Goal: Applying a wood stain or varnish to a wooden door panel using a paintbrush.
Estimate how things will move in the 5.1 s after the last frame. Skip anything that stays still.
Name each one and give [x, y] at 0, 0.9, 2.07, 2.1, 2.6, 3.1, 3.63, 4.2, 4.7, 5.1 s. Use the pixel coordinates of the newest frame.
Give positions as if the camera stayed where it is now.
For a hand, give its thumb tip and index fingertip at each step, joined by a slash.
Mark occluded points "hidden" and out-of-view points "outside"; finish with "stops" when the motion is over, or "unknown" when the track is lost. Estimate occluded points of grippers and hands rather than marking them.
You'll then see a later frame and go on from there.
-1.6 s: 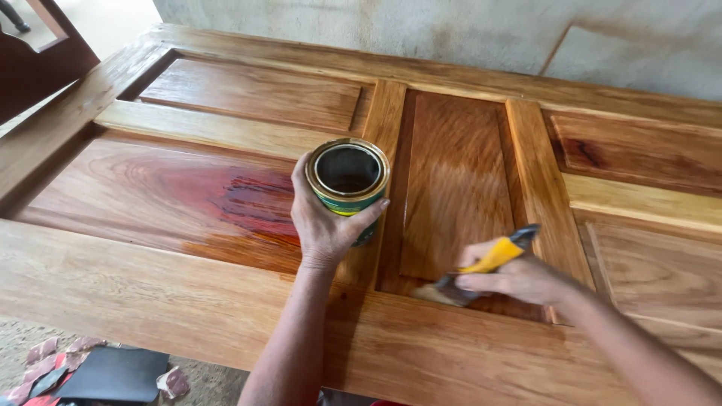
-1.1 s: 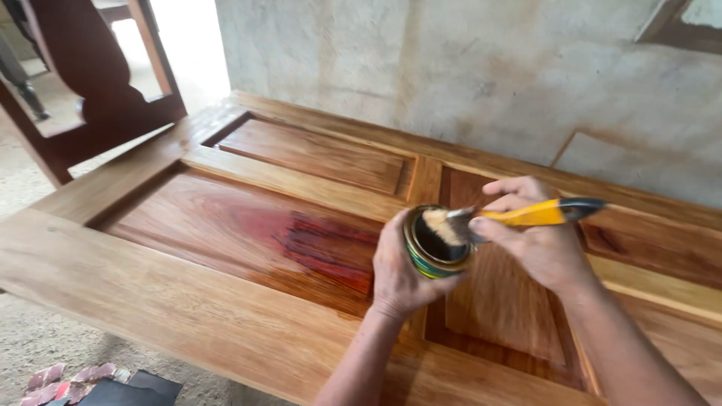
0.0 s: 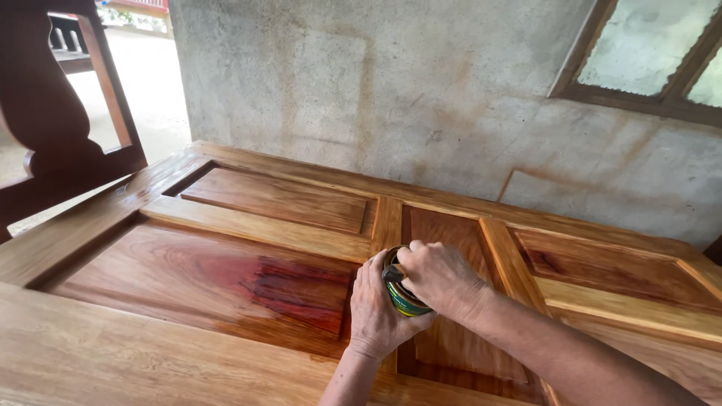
green varnish can: [404, 289] [411, 278] [379, 269] [378, 270] [376, 270] [370, 272] stops
yellow-handled paintbrush: [394, 273] [463, 244] [536, 387] [536, 389] [454, 363] [532, 321] [552, 366] [524, 371] [577, 325] [563, 339]
left hand: [434, 307]/[390, 249] [430, 303]/[387, 245] [406, 281]/[349, 242] [406, 281]/[350, 242] [404, 280]/[347, 243] [400, 283]/[345, 245] [400, 282]/[348, 244] [401, 283]/[349, 247] [397, 282]/[346, 246] [398, 280]/[344, 244]
right hand: [412, 273]/[418, 267] [446, 257]/[460, 254] [514, 397]/[511, 383] [514, 398]/[511, 383] [449, 376]/[459, 370] [518, 334]/[524, 333] [525, 378]/[521, 372] [520, 391]/[538, 390] [552, 340]/[557, 342] [543, 339]/[548, 344]

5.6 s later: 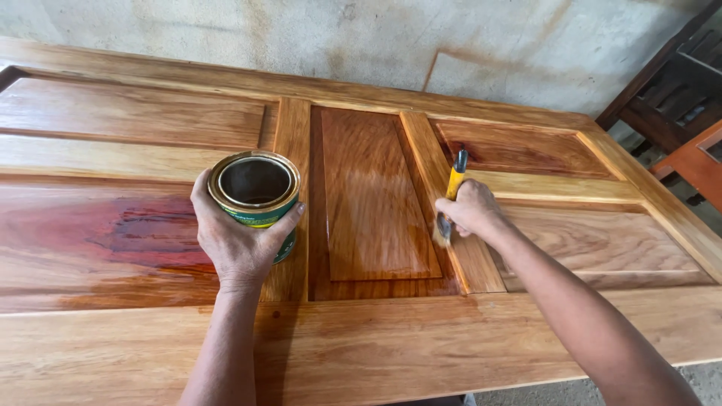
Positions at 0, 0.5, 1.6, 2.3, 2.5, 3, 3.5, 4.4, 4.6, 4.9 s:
yellow-handled paintbrush: [452, 194] [447, 247] [452, 226] [436, 225] [431, 193] [435, 214] [431, 200] [428, 184] [434, 205] [430, 157]
right hand: [444, 210]/[453, 215] [440, 275]/[436, 264] [450, 244]/[465, 243] [439, 232]/[454, 237] [433, 207]/[443, 214] [439, 224]/[451, 229] [423, 212]/[428, 210] [429, 196]/[436, 197] [434, 211]/[445, 215] [425, 169]/[427, 162]

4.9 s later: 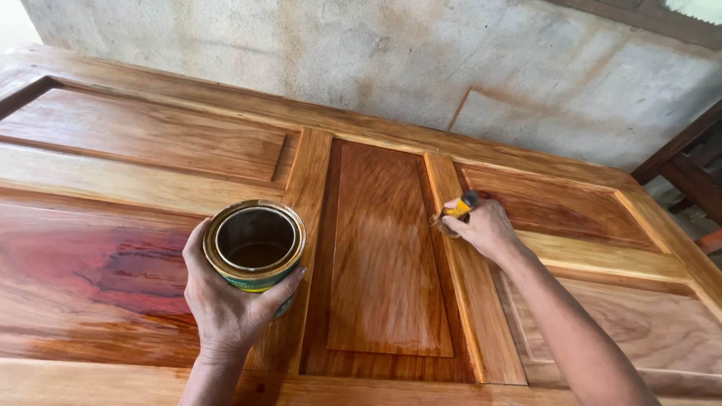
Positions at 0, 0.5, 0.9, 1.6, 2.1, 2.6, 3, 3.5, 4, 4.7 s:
yellow-handled paintbrush: [455, 212] [533, 347] [520, 298] [533, 296] [565, 352] [505, 261] [524, 274] [497, 286] [467, 227] [450, 196]
right hand: [448, 224]/[450, 216] [513, 363]/[510, 354] [499, 308]/[497, 305] [514, 308]/[513, 302] [547, 362]/[543, 360] [489, 266]/[488, 263] [510, 280]/[507, 278] [484, 302]/[487, 299] [451, 235]/[455, 230] [436, 195]/[440, 203]

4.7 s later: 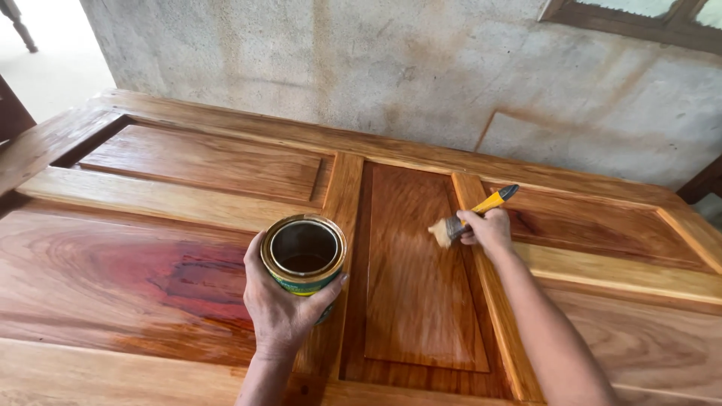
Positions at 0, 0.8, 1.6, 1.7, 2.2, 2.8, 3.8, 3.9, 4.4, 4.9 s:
yellow-handled paintbrush: [474, 213] [453, 209] [438, 210] [430, 209] [424, 245] [398, 267] [391, 261] [394, 290] [407, 309] [454, 308]
right hand: [460, 213]/[465, 221] [441, 213]/[441, 212] [425, 214]/[425, 213] [417, 215]/[418, 215] [413, 254]/[419, 258] [391, 279]/[394, 277] [375, 267]/[379, 271] [372, 298]/[381, 303] [391, 315]/[399, 311] [437, 312]/[441, 318]

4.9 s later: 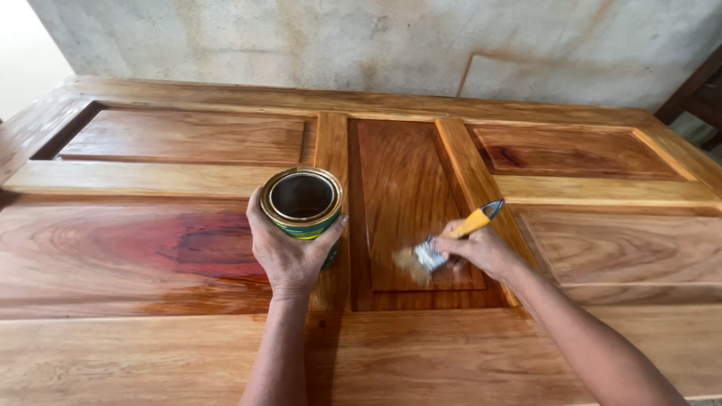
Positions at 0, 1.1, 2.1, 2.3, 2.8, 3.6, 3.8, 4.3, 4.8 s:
yellow-handled paintbrush: [451, 238] [479, 243] [491, 250] [471, 205] [464, 243] [437, 208] [425, 183] [425, 159] [413, 202]
right hand: [436, 244]/[441, 249] [460, 246]/[468, 254] [474, 255]/[480, 262] [458, 212]/[461, 218] [447, 249]/[455, 254] [424, 214]/[428, 217] [413, 189]/[417, 193] [410, 166]/[417, 169] [408, 210]/[414, 205]

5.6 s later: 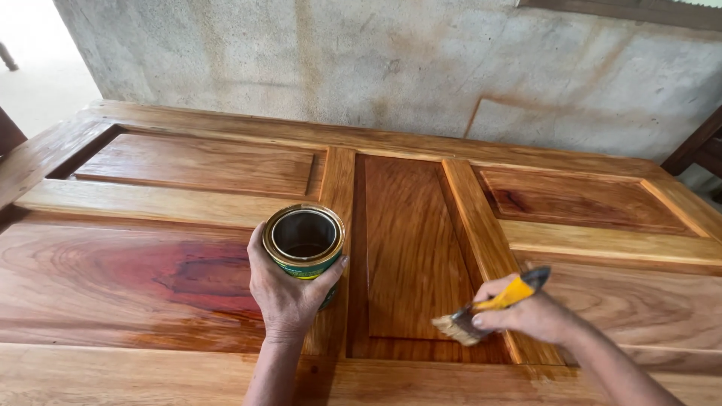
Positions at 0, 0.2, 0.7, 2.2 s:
green varnish can: [303, 246] [303, 247] [305, 251] [183, 260]
yellow-handled paintbrush: [493, 304] [489, 264] [447, 203] [494, 206]
left hand: [341, 257]/[267, 222] [340, 258]/[266, 224] [339, 260]/[267, 226] [223, 264]/[201, 228]
right hand: [473, 322]/[473, 317] [475, 275]/[479, 276] [444, 211]/[447, 205] [479, 214]/[483, 215]

